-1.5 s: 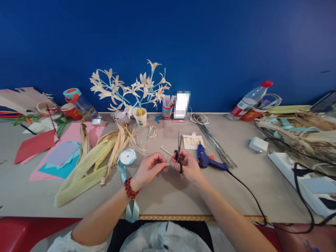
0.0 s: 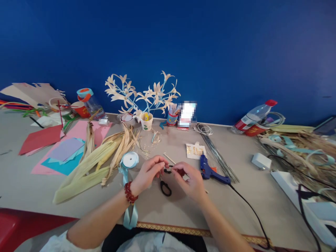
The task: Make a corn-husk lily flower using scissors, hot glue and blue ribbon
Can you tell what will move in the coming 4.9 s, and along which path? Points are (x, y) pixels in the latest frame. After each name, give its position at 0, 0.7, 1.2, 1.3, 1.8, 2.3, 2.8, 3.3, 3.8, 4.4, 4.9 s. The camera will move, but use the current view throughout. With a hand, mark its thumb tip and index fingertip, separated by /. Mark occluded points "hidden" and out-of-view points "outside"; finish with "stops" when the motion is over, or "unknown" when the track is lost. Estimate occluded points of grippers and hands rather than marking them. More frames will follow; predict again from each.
small corn husk strip: (169, 168) (176, 169) stops
left hand: (164, 164)/(168, 167) (160, 162)/(162, 163) (162, 164)/(164, 166) (166, 168)/(169, 165) (167, 168)/(170, 166) (170, 171)/(173, 170) (170, 172)/(174, 170) (169, 169)/(172, 170) (168, 171)/(170, 174) (167, 170)/(169, 173) (167, 169)/(168, 172)
right hand: (174, 171)/(172, 171) (178, 170)/(178, 174) (179, 169)/(178, 173) (177, 170)/(176, 174) (177, 171)/(177, 174) (176, 171)/(175, 174) (176, 171)/(175, 174) (178, 170)/(177, 173) (178, 170)/(176, 173) (182, 167)/(181, 170) (183, 167)/(182, 170)

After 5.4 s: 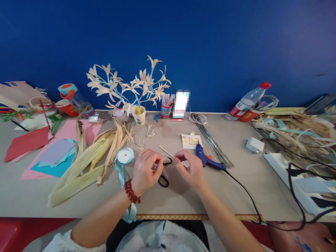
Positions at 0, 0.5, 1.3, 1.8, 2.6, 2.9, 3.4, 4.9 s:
right hand: (176, 159)/(175, 160) (173, 163)/(171, 161) (174, 160)/(173, 162) (170, 162)/(170, 164) (170, 164)/(170, 166) (167, 166)/(168, 159) (171, 164)/(172, 166) (173, 164)/(170, 167)

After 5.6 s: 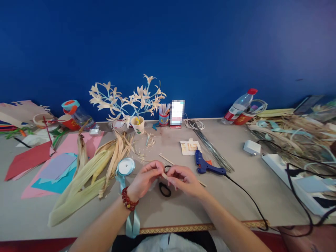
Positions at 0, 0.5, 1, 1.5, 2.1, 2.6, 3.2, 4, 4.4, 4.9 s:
small corn husk strip: (164, 174) hidden hidden hidden hidden (163, 165) stops
left hand: (163, 170)/(161, 173) (159, 169)/(159, 175) (157, 171)/(158, 177) (172, 187)/(173, 186) (138, 152)/(140, 155) (162, 166)/(161, 162) (164, 166)/(164, 163) (163, 167)/(162, 169) (162, 169)/(163, 173) (162, 168)/(164, 172)
right hand: (168, 179)/(170, 182) (159, 144)/(158, 146) (158, 176)/(156, 173) unknown

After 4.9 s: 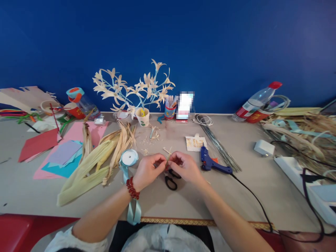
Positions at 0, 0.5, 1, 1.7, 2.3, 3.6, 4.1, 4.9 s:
small corn husk strip: (168, 159) (169, 160) (184, 164) (173, 161) (166, 161) (164, 161) (168, 161) (170, 161)
left hand: (166, 162)/(167, 166) (164, 163)/(166, 166) (139, 144)/(140, 144) (172, 166)/(171, 172) (167, 162)/(166, 169) (163, 157)/(164, 159) (164, 158)/(164, 159) (168, 162)/(169, 163)
right hand: (169, 163)/(170, 164) (170, 164)/(171, 165) (182, 166)/(185, 164) (173, 162)/(175, 163) (174, 163)/(165, 159) (168, 164)/(168, 168) (172, 161)/(173, 160) (173, 162)/(168, 162)

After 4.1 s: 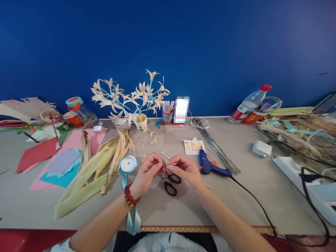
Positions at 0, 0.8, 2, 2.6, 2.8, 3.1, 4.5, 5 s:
left hand: (162, 163)/(161, 164) (165, 167)/(167, 168) (165, 166)/(167, 162) (167, 169)/(169, 166) (167, 169)/(169, 165) (167, 168)/(168, 165) (166, 169)/(170, 165) (164, 166)/(166, 166)
right hand: (169, 167)/(170, 165) (171, 167)/(166, 167) (171, 166)/(167, 166) (178, 158)/(177, 159) (179, 156)/(179, 157) (181, 155)/(180, 156) (175, 159)/(174, 162) (172, 161)/(171, 160)

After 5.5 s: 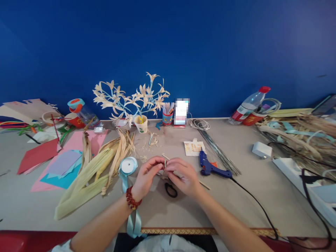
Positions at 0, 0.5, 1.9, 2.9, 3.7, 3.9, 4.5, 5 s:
left hand: (162, 165)/(165, 162) (164, 167)/(163, 167) (163, 167)/(164, 171) (164, 170)/(168, 168) (164, 164)/(164, 167) (164, 165)/(165, 169) (162, 165)/(164, 171) (164, 169)/(167, 165)
right hand: (169, 172)/(165, 173) (168, 174)/(165, 175) (170, 169)/(167, 170) (169, 167)/(173, 165) (170, 168)/(165, 167) (169, 169)/(165, 168) (170, 169)/(167, 170) (169, 166)/(168, 168)

